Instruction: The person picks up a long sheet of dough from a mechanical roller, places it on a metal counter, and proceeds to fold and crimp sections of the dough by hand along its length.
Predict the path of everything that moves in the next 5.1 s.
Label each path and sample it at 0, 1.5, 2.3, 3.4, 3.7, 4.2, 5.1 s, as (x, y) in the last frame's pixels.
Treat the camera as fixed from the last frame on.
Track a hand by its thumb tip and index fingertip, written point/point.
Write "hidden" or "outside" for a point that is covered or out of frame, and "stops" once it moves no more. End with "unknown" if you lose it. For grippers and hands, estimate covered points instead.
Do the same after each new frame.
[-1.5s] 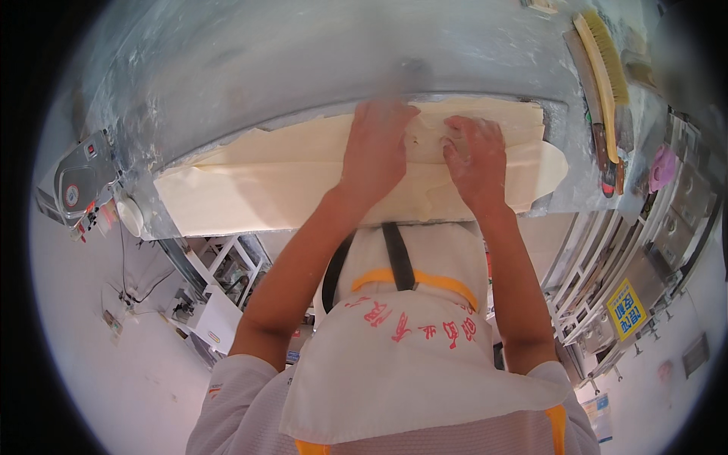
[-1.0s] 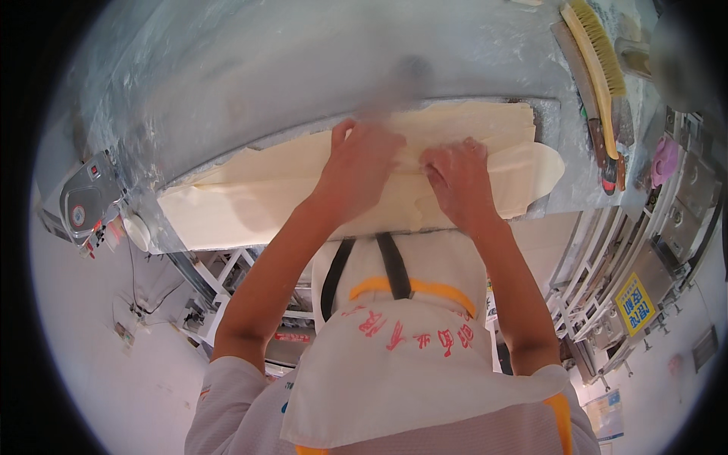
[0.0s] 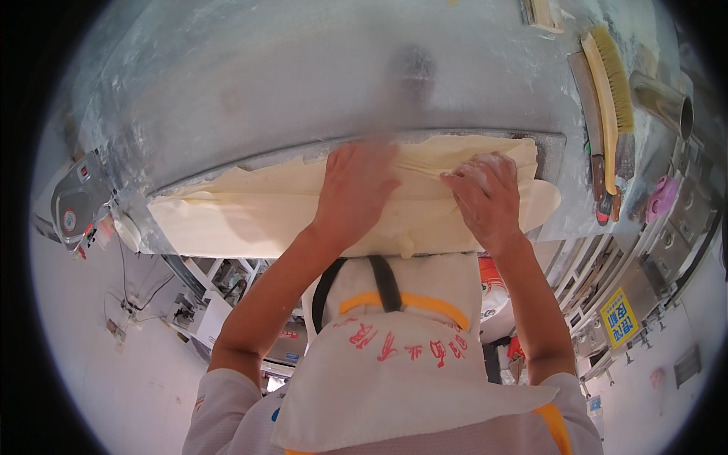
long pale dough sheet: (307, 202) (328, 194) (321, 191) (310, 198) (310, 199) (320, 200) (322, 201)
left hand: (388, 178)/(396, 154) (413, 177)/(417, 169) (375, 212)/(387, 199) (376, 190)/(385, 178) (377, 198)/(385, 187) (397, 202)/(408, 179) (408, 239)/(419, 220)
right hand: (458, 185)/(450, 175) (503, 168)/(499, 151) (521, 207)/(516, 196) (461, 180)/(442, 158) (454, 185)/(442, 168) (463, 198)/(451, 183) (465, 187)/(455, 170)

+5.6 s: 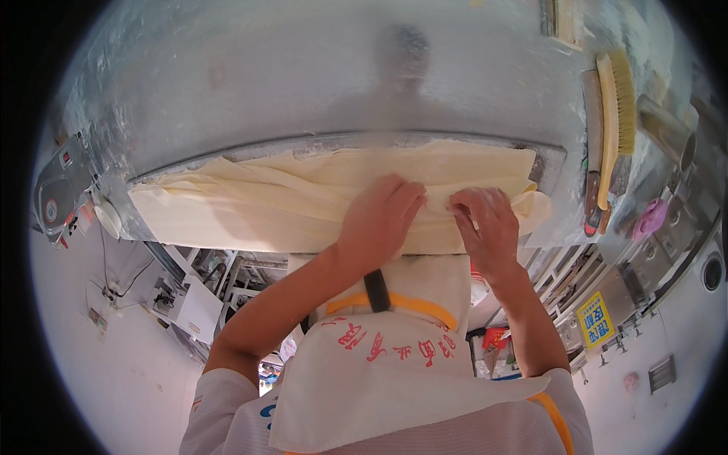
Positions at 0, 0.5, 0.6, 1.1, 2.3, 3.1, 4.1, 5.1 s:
long pale dough sheet: (313, 199) (317, 198) (317, 198) (317, 199) (315, 199) (332, 200) (306, 208) (217, 207)
left hand: (412, 211)/(418, 198) (424, 199)/(428, 190) (425, 195)/(427, 188) (424, 196)/(428, 193) (434, 154)/(434, 146) (321, 188)/(329, 166) (273, 184)/(271, 179) (212, 214)/(204, 200)
right hand: (457, 212)/(458, 204) (451, 214)/(456, 202) (451, 215)/(454, 201) (451, 215)/(453, 197) (484, 169)/(478, 152) (392, 198)/(389, 172) (406, 176)/(383, 163) (235, 192)/(224, 183)

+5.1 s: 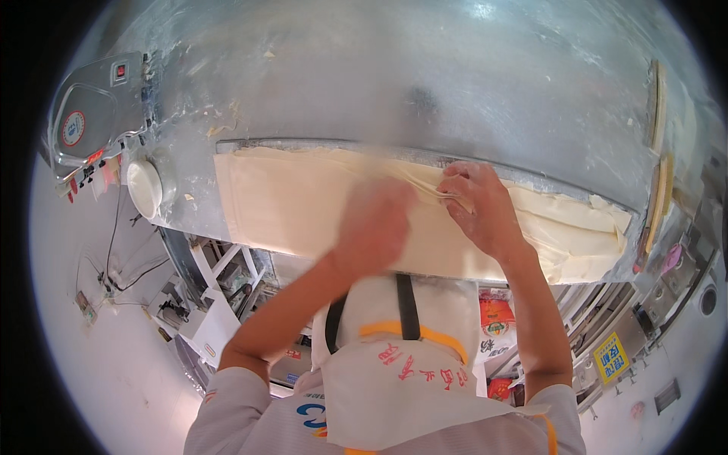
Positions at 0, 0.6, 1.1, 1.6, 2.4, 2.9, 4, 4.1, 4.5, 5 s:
long pale dough sheet: (423, 214) (392, 209) (431, 208) (341, 207) (328, 207) (315, 204) (320, 213) (319, 213) (317, 213) (311, 211)
left hand: (409, 220)/(415, 201) (335, 214)/(348, 197) (339, 219)/(349, 200) (279, 201)/(284, 187) (244, 219)/(242, 211) (249, 237)/(251, 224) (309, 198)/(310, 189) (307, 202)/(309, 192) (306, 201)/(306, 192) (297, 201)/(294, 193)
right hand: (450, 202)/(446, 189) (452, 232)/(444, 222) (364, 218)/(349, 185) (370, 225)/(348, 208) (379, 233)/(358, 218) (334, 185)/(315, 169) (336, 202)/(322, 187) (334, 202)/(322, 188) (331, 195)/(318, 185) (322, 188)/(308, 177)

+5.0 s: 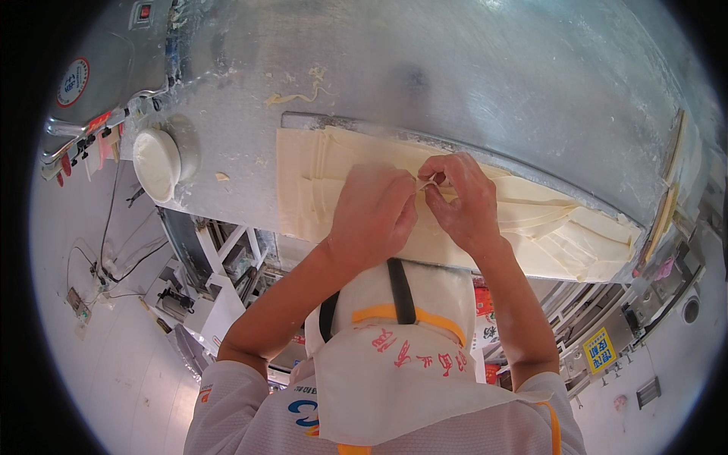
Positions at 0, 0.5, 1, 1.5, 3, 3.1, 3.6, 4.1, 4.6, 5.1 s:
long pale dough sheet: (423, 209) (423, 202) (393, 200) (395, 206) (398, 191) (399, 190) (401, 190) (439, 190) (476, 209) (482, 214)
left hand: (403, 196)/(410, 189) (360, 129)/(359, 117) (331, 152)/(324, 141) (339, 153)/(330, 143) (340, 162)/(350, 153) (336, 167)/(346, 161) (328, 192)/(338, 179) (378, 179)/(395, 168) (444, 226)/(454, 195) (423, 222)/(450, 212)
right hand: (431, 185)/(428, 174) (426, 149)/(421, 137) (386, 148)/(372, 134) (353, 143)/(337, 130) (420, 174)/(414, 162) (422, 177)/(416, 167) (423, 197)/(414, 184) (409, 226)/(404, 214) (521, 227)/(513, 195) (527, 223)/(516, 207)

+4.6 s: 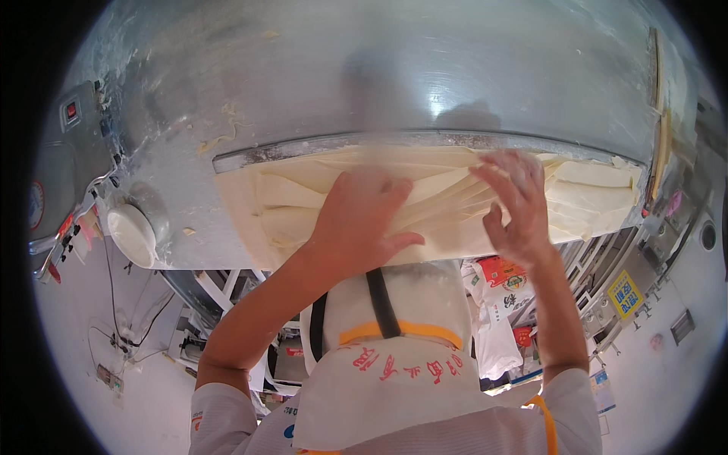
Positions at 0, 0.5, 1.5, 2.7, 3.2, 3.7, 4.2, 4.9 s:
long pale dough sheet: (438, 199) (447, 202) (482, 192) (462, 191) (458, 190) stops
left hand: (408, 226)/(409, 190) (382, 228)/(407, 211) (467, 234)/(492, 210) (472, 233)/(491, 211) stops
right hand: (497, 206)/(476, 174) (505, 197)/(486, 184) (505, 197)/(506, 193) (486, 186)/(484, 177) (490, 193)/(487, 181) (490, 193)/(481, 181) (491, 192)/(491, 183) (496, 197)/(490, 186)

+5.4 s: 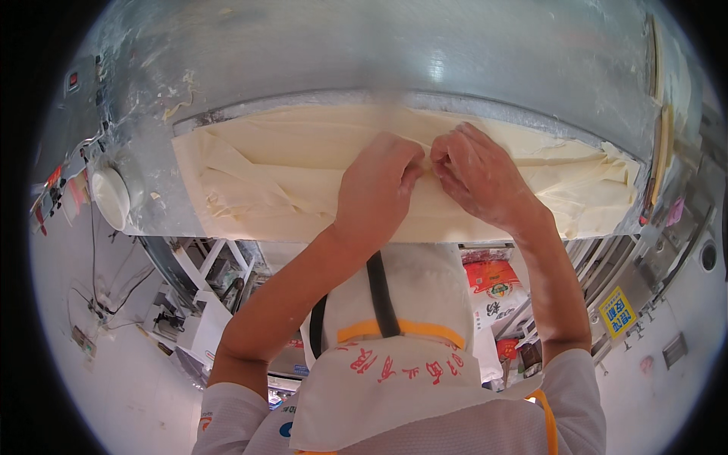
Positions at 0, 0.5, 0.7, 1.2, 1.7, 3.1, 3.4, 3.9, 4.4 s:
left hand: (413, 170)/(416, 159) (415, 167)/(423, 158) (417, 170)/(426, 162) (416, 172)/(428, 165) (415, 174)/(426, 166) (406, 155)/(418, 149) (413, 147)/(417, 142) (417, 141)/(420, 134) (411, 148)/(412, 134)
right hand: (444, 170)/(441, 156) (441, 177)/(440, 159) (442, 177)/(440, 161) (452, 171)/(442, 159) (455, 173)/(449, 160) (470, 177)/(471, 169) (445, 172)/(463, 163) (433, 163)/(446, 156) (445, 150)/(456, 153)

